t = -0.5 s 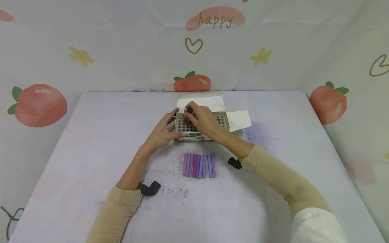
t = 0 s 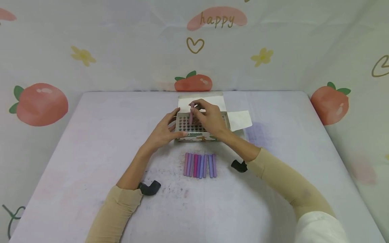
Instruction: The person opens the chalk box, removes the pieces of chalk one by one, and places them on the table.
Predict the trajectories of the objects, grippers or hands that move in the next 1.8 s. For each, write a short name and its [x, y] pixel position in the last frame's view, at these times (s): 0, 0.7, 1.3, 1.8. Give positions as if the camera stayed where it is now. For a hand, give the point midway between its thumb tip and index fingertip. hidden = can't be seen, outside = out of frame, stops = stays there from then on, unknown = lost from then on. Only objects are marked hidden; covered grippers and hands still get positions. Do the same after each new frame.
pink chalk stick: [191, 114] [211, 125] [220, 144] [219, 158]
right hand: [189, 108] [208, 117] [216, 137] [216, 149]

